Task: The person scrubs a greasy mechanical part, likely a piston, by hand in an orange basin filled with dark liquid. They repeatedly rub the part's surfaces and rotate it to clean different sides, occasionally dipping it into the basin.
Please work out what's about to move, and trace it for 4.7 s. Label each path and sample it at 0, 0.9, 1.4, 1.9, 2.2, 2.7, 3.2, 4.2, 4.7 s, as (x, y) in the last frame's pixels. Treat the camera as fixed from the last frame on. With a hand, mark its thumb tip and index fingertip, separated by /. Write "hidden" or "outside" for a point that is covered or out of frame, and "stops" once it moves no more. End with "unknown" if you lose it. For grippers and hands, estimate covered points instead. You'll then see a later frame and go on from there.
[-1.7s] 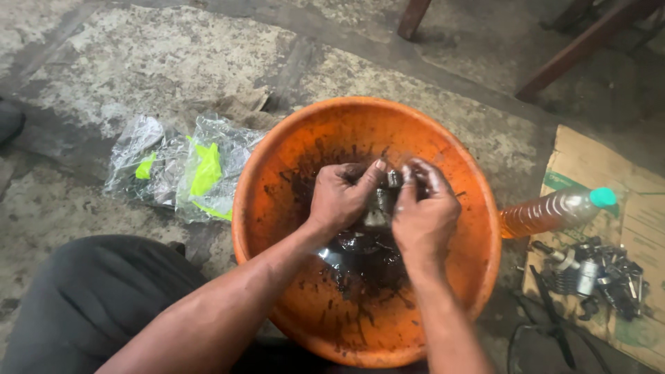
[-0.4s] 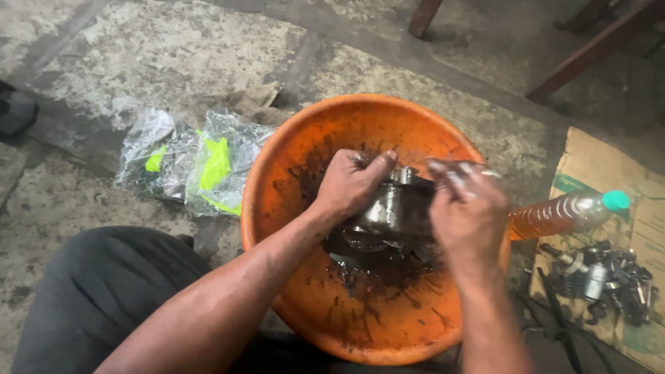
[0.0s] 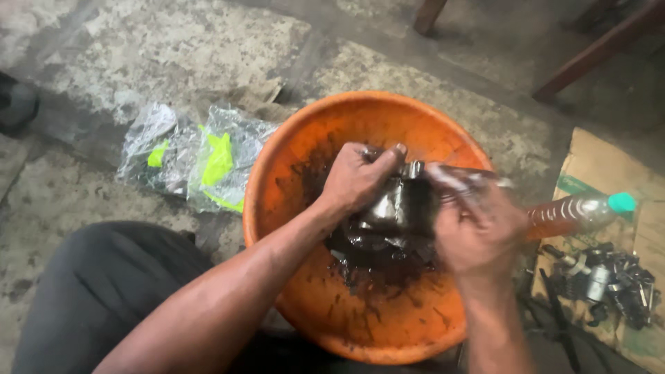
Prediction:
greasy metal engine cover: (395, 205) (390, 199) (397, 168) (395, 175) (395, 151) (396, 225) (391, 213) (398, 228) (339, 173)
flat metal scraper blade: (462, 175) (449, 168) (444, 174) (435, 177) (483, 192) (485, 187) (488, 182) (478, 159) (408, 234)
left hand: (400, 149)/(389, 180) (393, 147)/(393, 174) (372, 128)/(375, 157) (374, 135)/(378, 159) (335, 95)/(362, 111) (413, 184)/(393, 177) (394, 138)/(381, 164) (395, 155)/(405, 179) (375, 129)/(343, 142)
right hand: (450, 183)/(440, 169) (442, 179)/(435, 164) (435, 178)/(443, 157) (418, 183)/(422, 176) (495, 179)/(495, 167) (468, 169)/(473, 163) (506, 162)/(523, 150) (484, 163)/(493, 155) (416, 246)/(418, 230)

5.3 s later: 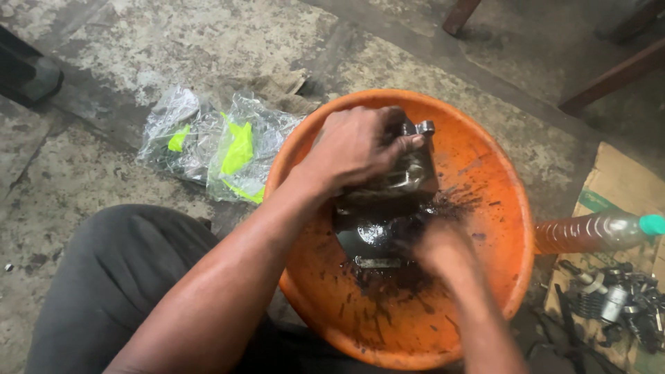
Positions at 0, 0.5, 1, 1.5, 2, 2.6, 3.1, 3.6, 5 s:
greasy metal engine cover: (393, 171) (381, 187) (384, 199) (385, 200) (385, 194) (397, 187) (402, 186) (415, 187) (416, 198)
small square of sandpaper: hidden hidden (451, 170) (436, 171) (456, 166) (452, 193) (423, 168) (477, 181) (468, 177)
left hand: (419, 140)/(397, 130) (402, 161)/(400, 148) (395, 174)/(416, 153) (400, 171)/(419, 152) (406, 168)/(418, 139) (407, 164)/(411, 148) (395, 116)/(390, 156) (385, 121)/(384, 157) (414, 136)/(398, 166)
right hand: (399, 244)/(428, 239) (436, 234)/(434, 224) (453, 185)/(455, 169) (451, 191)/(452, 173) (451, 189)/(452, 175) (444, 188)/(450, 180) (425, 178)/(433, 175) (452, 170)/(458, 177) (462, 174)/(464, 170)

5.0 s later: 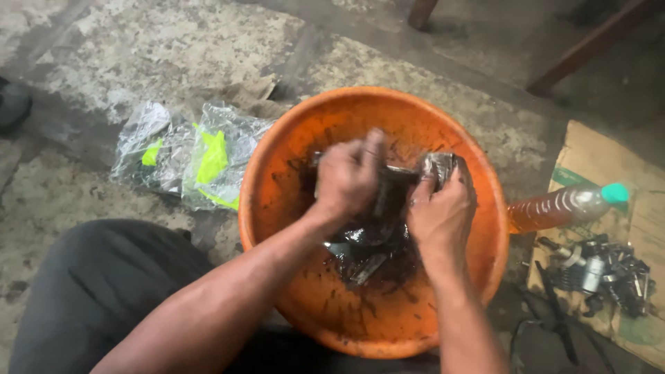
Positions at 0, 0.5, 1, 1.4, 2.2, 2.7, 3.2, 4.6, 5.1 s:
greasy metal engine cover: (391, 192) (388, 183) (366, 182) (373, 178) (371, 158) (371, 163) (373, 178) (371, 188) (394, 191)
small square of sandpaper: (437, 167) (440, 170) (378, 167) (400, 168) (432, 182) (425, 182) (418, 182) (393, 172) (434, 181)
left hand: (380, 132)/(370, 164) (355, 121)/(356, 158) (343, 116)/(349, 155) (346, 112)/(346, 150) (305, 95)/(320, 131) (340, 110)/(340, 135) (344, 127)/(345, 150) (358, 140)/(363, 168) (376, 146)/(377, 173)
right hand: (431, 165)/(433, 160) (425, 158)/(427, 161) (387, 171)/(401, 157) (395, 170)/(405, 162) (418, 178)/(431, 176) (414, 240)/(427, 235) (437, 190)/(438, 172) (379, 179)/(399, 173) (415, 164)/(421, 161)

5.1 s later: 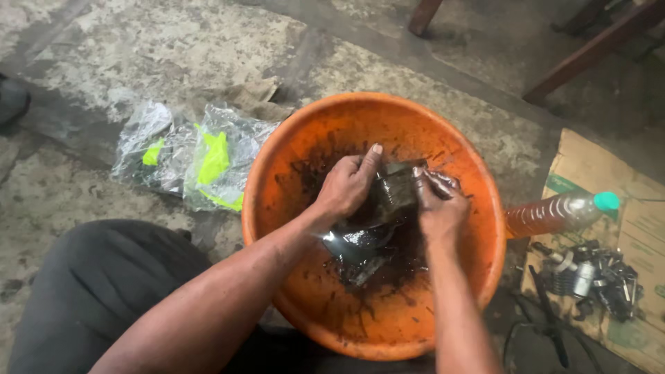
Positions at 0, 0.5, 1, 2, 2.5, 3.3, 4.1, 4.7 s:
greasy metal engine cover: (393, 192) (386, 185) (390, 191) (386, 193) (385, 193) (401, 176) (377, 162) (387, 185)
small square of sandpaper: (432, 184) (388, 201) (437, 192) (423, 178) (426, 187) hidden hidden hidden
left hand: (377, 148)/(377, 174) (382, 156)/(380, 174) (378, 157)/(376, 172) (360, 144)/(361, 180) (363, 143)/(364, 182) (357, 128)/(364, 146) (343, 113)/(352, 130) (374, 134)/(371, 148)
right hand: (415, 166)/(420, 163) (385, 199)/(402, 187) (415, 176)/(418, 172) (407, 170)/(413, 168) (403, 182)/(416, 177) (357, 207)/(371, 186) (313, 245)/(351, 174) (312, 243)/(360, 163)

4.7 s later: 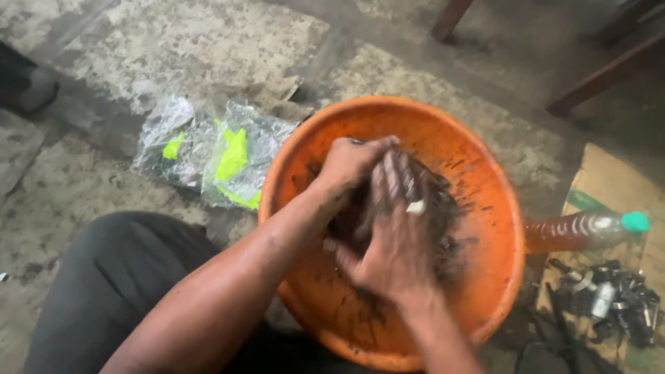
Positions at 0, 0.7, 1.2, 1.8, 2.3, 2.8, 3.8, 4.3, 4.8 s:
greasy metal engine cover: (400, 192) (392, 172) (398, 150) (405, 162) (439, 171) (396, 169) (407, 182) (405, 187) (403, 188)
small square of sandpaper: hidden hidden hidden hidden hidden hidden (447, 180) (444, 176) (430, 176)
left hand: (391, 140)/(386, 155) (359, 114)/(366, 127) (337, 109)/(357, 114) (345, 112)/(367, 118) (374, 121)/(399, 135) (373, 108)/(379, 120) (391, 143)/(379, 165) (394, 143)/(389, 169) (398, 141)/(390, 168)
right hand: (324, 247)/(378, 170) (343, 234)/(419, 167) (380, 190)/(471, 145) (414, 200)/(493, 154) (523, 197)/(477, 169) (466, 193)/(456, 169) (435, 174)/(432, 170) (431, 173)/(438, 158) (423, 176)/(430, 160)

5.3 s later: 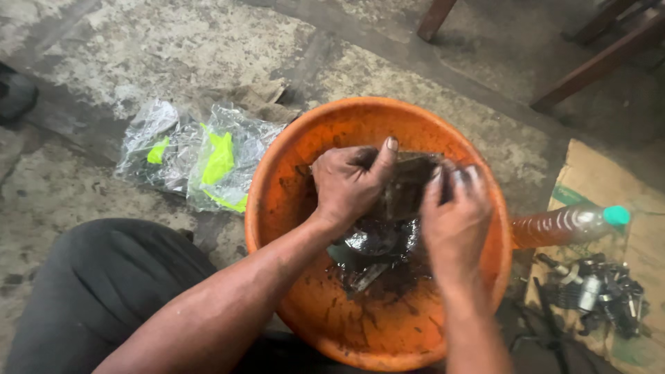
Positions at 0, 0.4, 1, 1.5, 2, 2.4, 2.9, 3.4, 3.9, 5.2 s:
greasy metal engine cover: (401, 187) (394, 187) (400, 188) (389, 189) (379, 182) (381, 148) (392, 191) (385, 193) stops
small square of sandpaper: (445, 177) (413, 185) (435, 178) (418, 178) (397, 186) (404, 198) hidden hidden hidden hidden
left hand: (393, 142)/(380, 171) (391, 142)/(391, 158) (394, 144)/(385, 172) (386, 138)/(384, 164) (376, 127)/(375, 149) (352, 105)/(353, 127) (361, 149)/(364, 167) (358, 152)/(358, 174) (361, 152)/(354, 175) (363, 152)/(359, 167)
right hand: (436, 169)/(445, 160) (406, 186)/(410, 175) (427, 173)/(429, 173) (412, 176)/(416, 167) (389, 191)/(393, 179) (333, 263)/(331, 246) (444, 175)/(445, 164) (422, 178)/(427, 168) (425, 196)/(430, 182) (435, 190)/(434, 180)

